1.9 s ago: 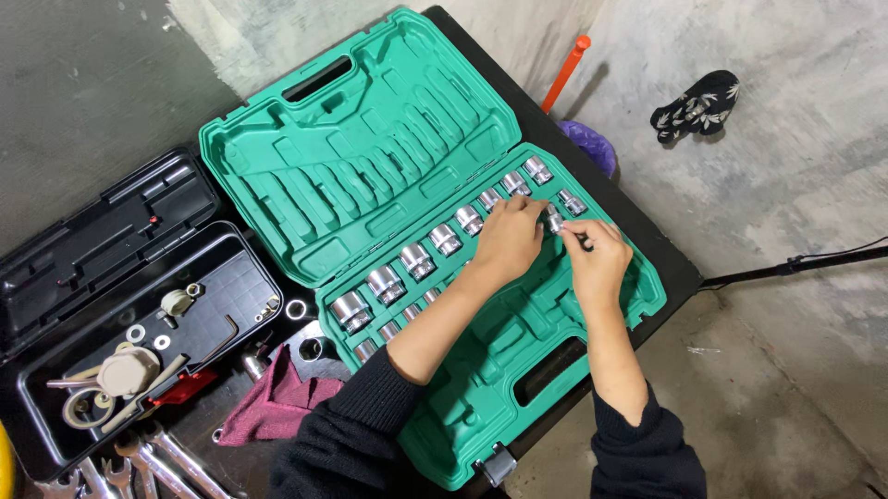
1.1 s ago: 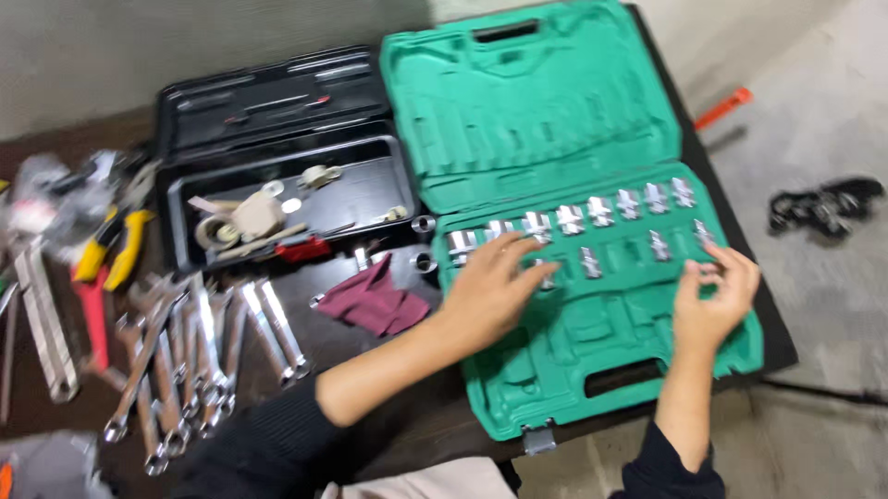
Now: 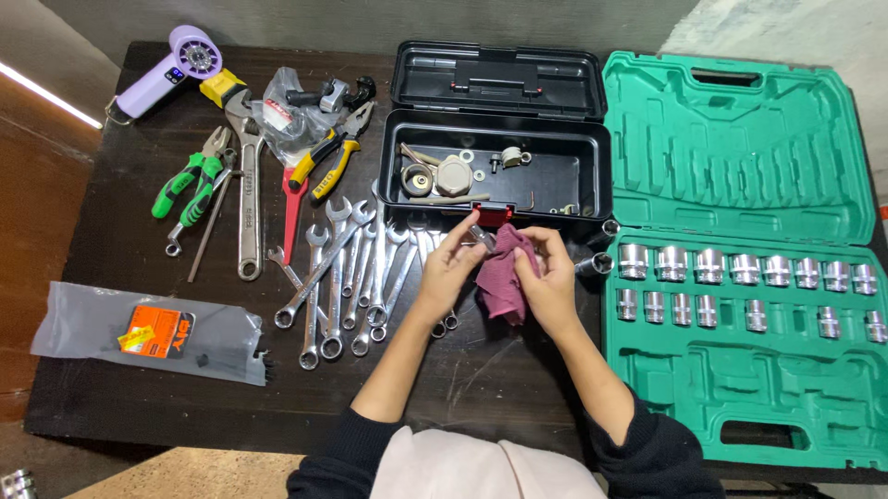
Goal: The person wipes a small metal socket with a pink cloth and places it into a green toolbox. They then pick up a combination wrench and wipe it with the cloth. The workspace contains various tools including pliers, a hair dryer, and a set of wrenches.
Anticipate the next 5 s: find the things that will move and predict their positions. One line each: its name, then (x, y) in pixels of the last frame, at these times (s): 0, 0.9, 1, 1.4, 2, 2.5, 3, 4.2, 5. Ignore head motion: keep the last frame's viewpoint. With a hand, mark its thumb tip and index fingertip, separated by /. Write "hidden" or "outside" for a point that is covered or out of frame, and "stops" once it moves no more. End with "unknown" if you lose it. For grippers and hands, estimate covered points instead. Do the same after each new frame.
small chrome socket: (481, 237) (458, 267) (459, 268) (469, 270) (478, 275) (470, 269) (462, 268) (482, 280) (475, 266)
pink cloth: (505, 274) (494, 289) (491, 288) (504, 287) (501, 281) (494, 280) (488, 281) (507, 284) (507, 283)
left hand: (485, 252)/(481, 218) (468, 285)/(458, 245) (470, 284)/(460, 243) (475, 286)/(463, 251) (478, 288)/(472, 253) (479, 289)/(470, 252) (452, 269)/(464, 261) (474, 293)/(477, 277) (470, 279)/(469, 255)
right hand: (512, 253)/(516, 234) (487, 287)/(476, 263) (487, 284)/(475, 260) (501, 275)/(486, 262) (501, 271)/(487, 252) (495, 269)/(485, 250) (485, 284)/(477, 258) (498, 270)/(489, 250) (498, 267)/(492, 243)

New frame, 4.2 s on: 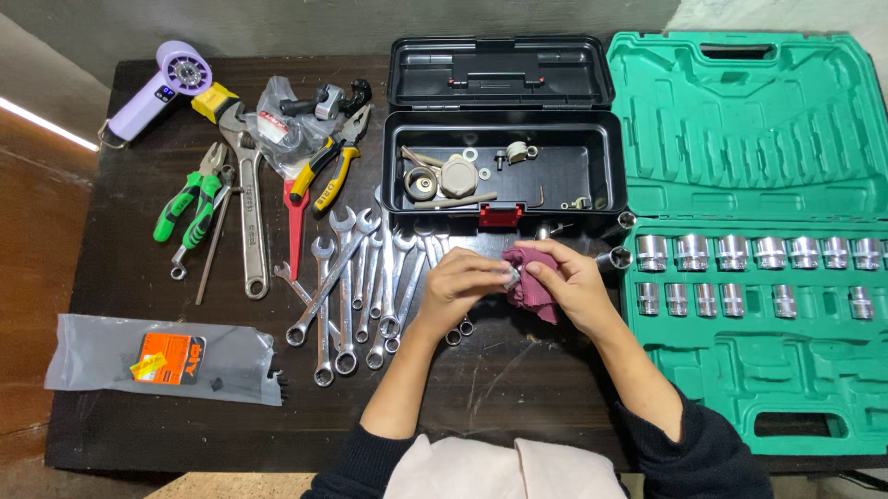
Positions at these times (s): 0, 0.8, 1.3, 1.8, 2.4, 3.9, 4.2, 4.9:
small chrome socket: (511, 277) (503, 262) (499, 268) (508, 277) (500, 270) (497, 276) (496, 279) (505, 257)
pink cloth: (533, 281) (533, 281) (534, 284) (538, 283) (529, 287) (529, 304) (526, 307) (523, 298)
left hand: (501, 291)/(506, 275) (497, 275)/(498, 251) (502, 278)/(486, 267) (507, 290)/(503, 265) (502, 284)/(496, 257) (501, 291)/(500, 264) (496, 289)/(498, 264) (500, 275)/(494, 243)
right hand: (527, 267)/(518, 246) (528, 265)/(522, 239) (520, 276)/(515, 248) (524, 269)/(517, 249) (517, 276)/(509, 255) (511, 288)/(509, 282) (510, 287)/(506, 287) (517, 276)/(510, 269)

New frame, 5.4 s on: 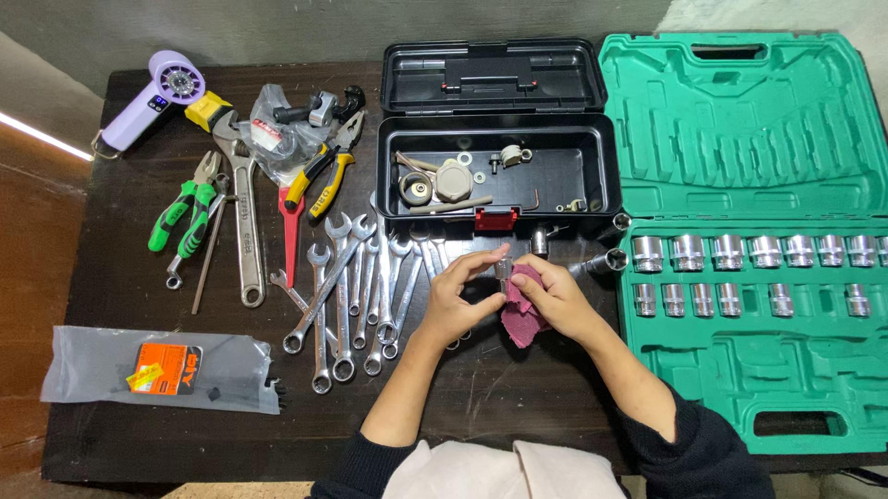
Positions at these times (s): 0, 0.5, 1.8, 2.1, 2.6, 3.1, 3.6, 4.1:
small chrome socket: (504, 272) (512, 289) (510, 289) (508, 285) (509, 284) (512, 289) (517, 277) (507, 298)
left hand: (504, 297)/(499, 255) (513, 311)/(509, 266) (503, 308)/(515, 270) (499, 301)/(508, 269) (505, 305)/(512, 270) (504, 302)/(504, 285) (508, 291)/(504, 277) (502, 286)/(508, 320)
right hand: (515, 279)/(509, 282) (532, 263)/(510, 262) (523, 287)/(511, 282) (522, 285)/(517, 288) (523, 281)/(514, 285) (524, 276)/(506, 277) (526, 276)/(518, 258) (519, 294)/(521, 278)

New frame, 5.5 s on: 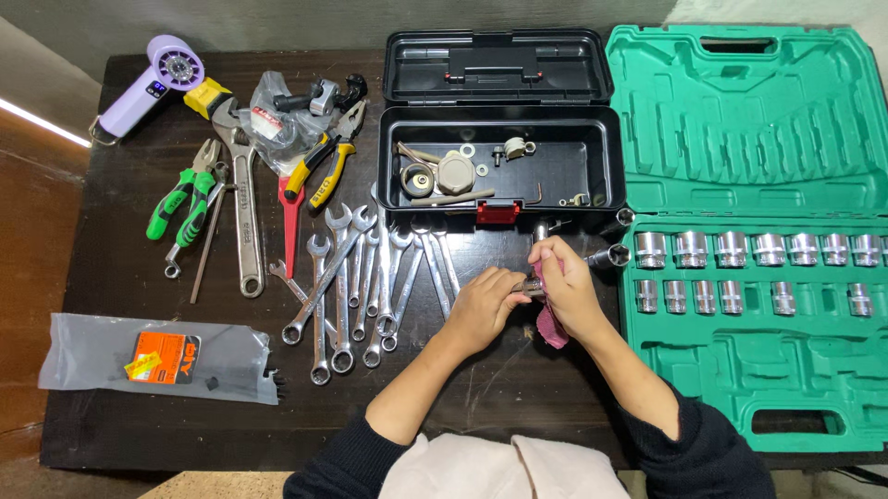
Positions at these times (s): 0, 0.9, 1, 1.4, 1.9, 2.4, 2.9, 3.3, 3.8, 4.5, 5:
small chrome socket: (529, 287) (524, 299) (522, 298) (521, 293) (519, 289) (563, 279) (732, 290) (870, 323) outside outside outside
pink cloth: (549, 312) (539, 293) (532, 288) (527, 280) (552, 319) (565, 303) stops
left hand: (528, 298)/(521, 281) (526, 307)/(517, 299) (524, 307)/(514, 304) (522, 302)/(509, 307) (526, 300)/(521, 287) (566, 293)/(571, 269) (760, 295)/(783, 276) outside outside outside (693, 306)/(729, 283)
right hand: (542, 251)/(532, 262) (537, 267)/(528, 268) (534, 269)/(525, 270) (531, 267)/(525, 264) (535, 256)/(526, 265) (577, 320)/(577, 275) (757, 318)/(772, 283) outside outside outside (775, 325)/(781, 313)

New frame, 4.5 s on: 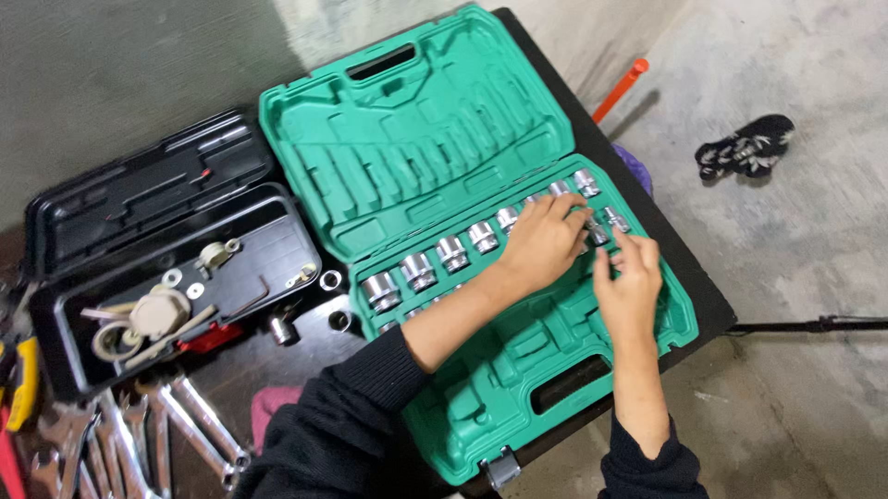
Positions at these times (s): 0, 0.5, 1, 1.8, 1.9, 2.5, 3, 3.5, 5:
pink cloth: (275, 409) (275, 409) (260, 423) (198, 445) (197, 443) (192, 435) (229, 341) (191, 368) (223, 375)
steel combination wrench: (122, 444) (122, 444) (122, 444) (142, 412) (139, 413) (87, 436) (216, 367) (253, 371) (278, 390)
left hand: (583, 238)/(587, 214) (330, 401)/(335, 372) (120, 474)/(95, 455) (104, 472)/(86, 480) (100, 475)/(82, 481) outside (157, 467)/(129, 443) (200, 460)/(184, 428) (238, 462)/(233, 435)
right hand: (602, 252)/(615, 231) (409, 379)/(398, 372) (285, 451)/(248, 427) (199, 458)/(175, 438) (200, 457)/(173, 436) (191, 447)/(172, 428) (208, 343)/(191, 319) (154, 426)/(149, 346) (192, 408)/(190, 365)

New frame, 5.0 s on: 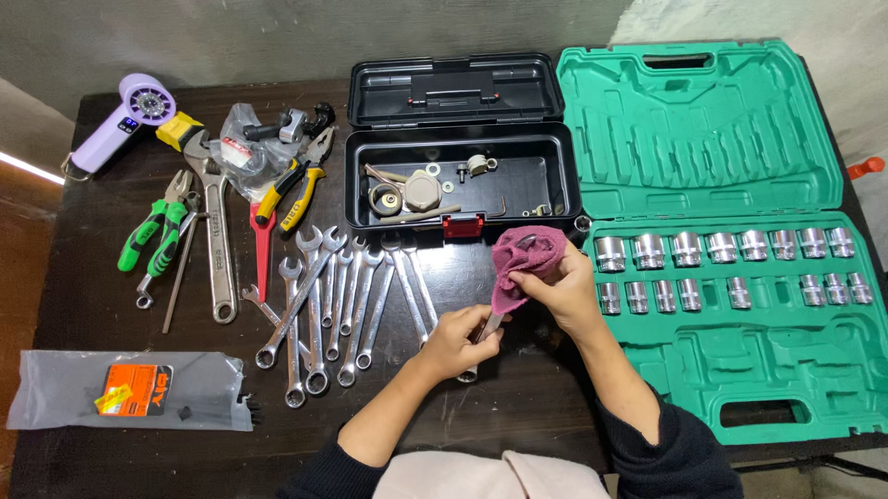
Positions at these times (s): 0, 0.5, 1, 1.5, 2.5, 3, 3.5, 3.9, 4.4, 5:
pink cloth: (526, 263) (549, 254) (539, 258) (507, 276) (510, 276) (567, 232) (520, 262) (553, 257) (527, 264) (553, 244)
steel combination wrench: (501, 302) (516, 297) (505, 296) (498, 296) (507, 284) (529, 277) (521, 273) (524, 287) (525, 274) (519, 279)
left hand: (498, 340)/(500, 316) (507, 338)/(502, 324) (503, 335)/(496, 319) (499, 341)/(500, 315) (508, 330)/(503, 310) (511, 313)/(498, 315) (496, 316)/(503, 305) (497, 329)/(517, 317) (493, 310)/(506, 302) (501, 324)/(504, 304)
right hand: (515, 276)/(522, 241) (555, 252)/(551, 240) (545, 265)/(537, 236) (510, 283)/(508, 256) (515, 275)/(508, 271) (582, 233)/(573, 211) (526, 272)/(523, 245) (561, 263)/(549, 229) (529, 279)/(526, 247) (574, 260)/(551, 221)

